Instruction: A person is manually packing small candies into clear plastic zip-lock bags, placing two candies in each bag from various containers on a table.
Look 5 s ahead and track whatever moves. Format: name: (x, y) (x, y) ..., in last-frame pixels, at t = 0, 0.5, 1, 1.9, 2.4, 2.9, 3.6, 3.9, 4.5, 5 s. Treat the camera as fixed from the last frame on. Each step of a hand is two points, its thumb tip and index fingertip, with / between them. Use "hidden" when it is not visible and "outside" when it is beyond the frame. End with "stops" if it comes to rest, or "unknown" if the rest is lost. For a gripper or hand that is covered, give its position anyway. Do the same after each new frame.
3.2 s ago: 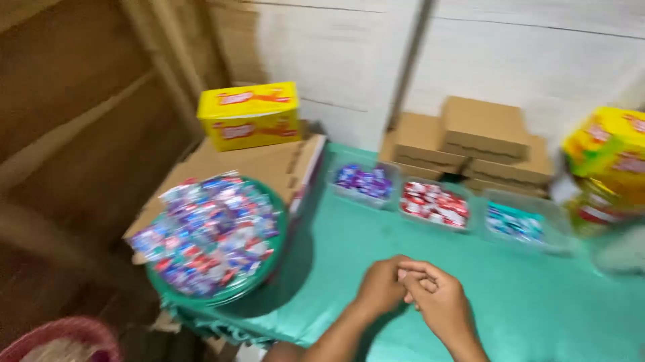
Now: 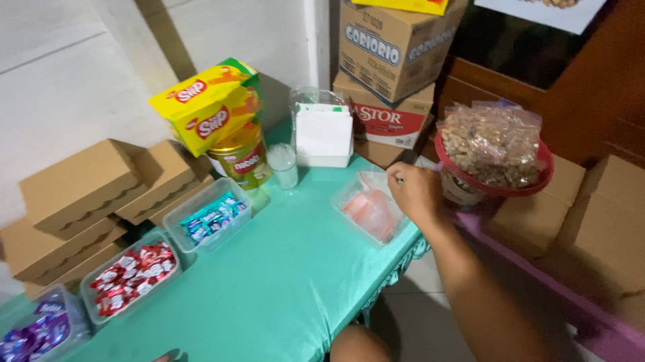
small clear zip-lock bag: (376, 185) (232, 249) (143, 357) outside outside outside outside outside outside outside
right hand: (393, 181)/(389, 177) (257, 249)/(254, 242) (171, 352)/(172, 342) (173, 340)/(168, 337) (171, 344)/(168, 341) (170, 351)/(175, 348) outside/(150, 353) (167, 355)/(160, 345) (171, 334)/(167, 336) (169, 351)/(166, 350)

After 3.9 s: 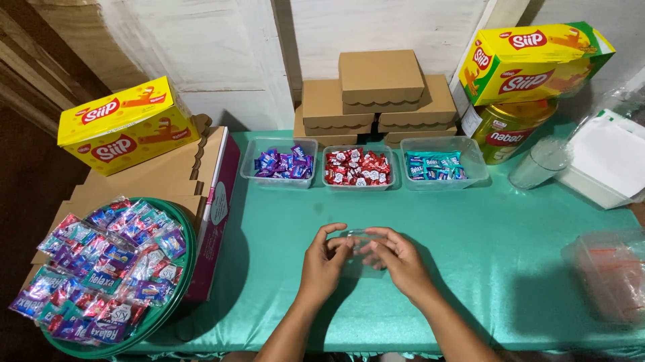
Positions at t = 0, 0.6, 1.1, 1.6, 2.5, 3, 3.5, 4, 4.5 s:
small clear zip-lock bag: (360, 252) (360, 248) (359, 255) (360, 252) (366, 264) (363, 265) (355, 273) (356, 269) (358, 267)
left hand: (350, 244)/(347, 230) (346, 242)/(349, 231) (348, 240)/(357, 239) (348, 244)/(352, 240) (356, 248)/(362, 244) (360, 254)/(361, 249) (357, 266)/(357, 257) (362, 261)/(362, 255) (364, 262)/(357, 244)
right hand: (373, 245)/(366, 233) (386, 233)/(373, 230) (375, 243)/(368, 239) (372, 247)/(369, 243) (372, 246)/(367, 241) (371, 252)/(366, 250) (356, 269)/(356, 262) (366, 254)/(363, 254) (371, 261)/(367, 258)

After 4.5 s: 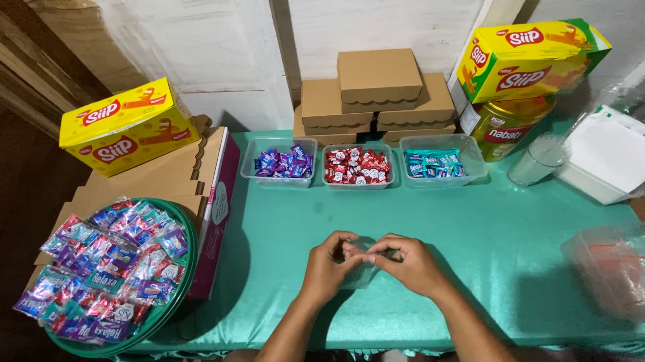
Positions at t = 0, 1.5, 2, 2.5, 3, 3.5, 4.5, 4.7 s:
small clear zip-lock bag: (359, 265) (366, 272) (362, 270) (342, 258) hidden hidden (359, 277) (361, 277)
left hand: (365, 260)/(358, 243) (356, 250)/(376, 251) (358, 250)/(377, 253) (346, 243)/(357, 236) (339, 240)/(342, 242) (337, 241)/(345, 237) (365, 263)/(370, 256) (368, 269)/(373, 261)
right hand: (372, 260)/(368, 256) (375, 250)/(373, 253) (367, 255)/(368, 253) (315, 190)/(314, 179) (262, 160)/(265, 153) (259, 156)/(257, 150) (392, 229)/(389, 224) (384, 234)/(380, 230)

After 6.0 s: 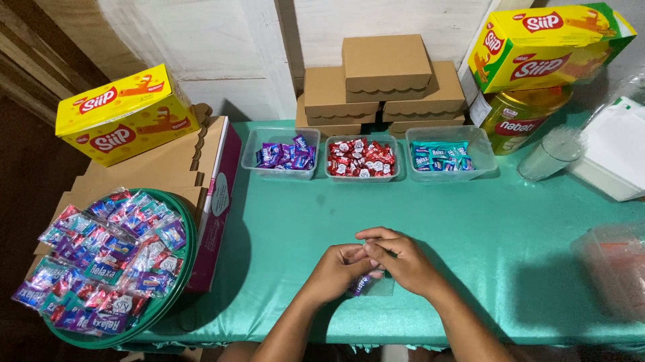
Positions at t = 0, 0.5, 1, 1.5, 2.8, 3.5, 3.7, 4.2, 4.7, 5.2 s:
small clear zip-lock bag: (371, 276) (372, 270) (371, 265) (372, 242) (486, 215) (393, 232) (365, 247) (357, 255) stops
purple wrapped candy: (360, 285) (357, 274) (357, 273) (368, 251) (474, 223) (386, 245) (362, 261) (354, 269) stops
teal and blue wrapped candy: hidden hidden hidden hidden hidden (357, 205) (327, 225) (331, 225) (338, 228) (347, 238)
left hand: (374, 264)/(381, 257) (368, 251)/(378, 250) (364, 250)/(370, 245) (348, 233)/(355, 224) (464, 157)/(466, 149) (353, 210)/(350, 198) (323, 228)/(318, 218) (326, 230)/(324, 221) (333, 234)/(329, 226) (338, 238)/(341, 236)
right hand: (368, 247)/(358, 257) (376, 240)/(369, 238) (373, 246)/(371, 226) (392, 238)/(385, 236) (510, 211)/(500, 207) (410, 223)/(400, 224) (380, 236)/(371, 237) (367, 246)/(362, 248) stops

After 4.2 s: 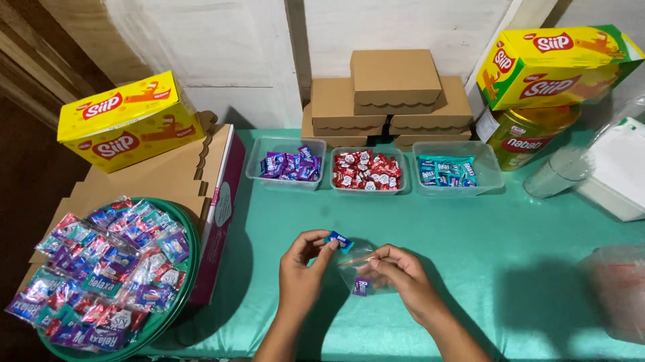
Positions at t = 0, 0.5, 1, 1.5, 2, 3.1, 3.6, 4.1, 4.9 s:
small clear zip-lock bag: (364, 271) (365, 273) (367, 276) (366, 277) (370, 276) (368, 263) (357, 260) (361, 255) (358, 249)
purple wrapped candy: (361, 287) (361, 289) (361, 289) (361, 287) (361, 285) (363, 274) (359, 262) (356, 254) (347, 249)
teal and blue wrapped candy: (340, 241) (346, 245) (356, 255) (361, 263) (371, 261) (373, 274) (366, 271) (364, 267) (365, 253)
left hand: (335, 247)/(332, 237) (342, 251)/(337, 242) (347, 255)/(349, 253) (353, 263)/(356, 260) (363, 274)/(361, 256) (358, 261)/(356, 242) (358, 266)/(367, 250) (354, 259)/(363, 244) (355, 261)/(355, 234)
right hand: (375, 263)/(369, 264) (374, 265)/(366, 266) (372, 265)/(366, 265) (365, 272)/(358, 265) (377, 261)/(370, 255) (375, 264)/(370, 257) (376, 267)/(371, 249) (375, 269)/(367, 255) (375, 265)/(369, 257)

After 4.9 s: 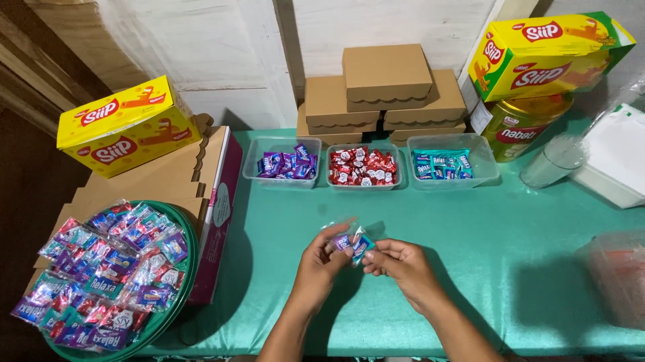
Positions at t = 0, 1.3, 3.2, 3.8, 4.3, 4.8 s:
small clear zip-lock bag: (354, 242) (348, 253) (361, 239) (369, 237) (364, 243) (328, 234)
purple wrapped candy: (343, 243) (341, 252) (350, 240) (356, 240) (352, 245) (311, 236)
teal and blue wrapped candy: (361, 246) (356, 247) (356, 252) (364, 251) (366, 255) (315, 246)
right hand: (370, 258)/(365, 250) (370, 257)/(364, 248) (371, 241)/(367, 239) (381, 238)/(375, 235) (375, 243)/(370, 239) (353, 168)/(352, 155)

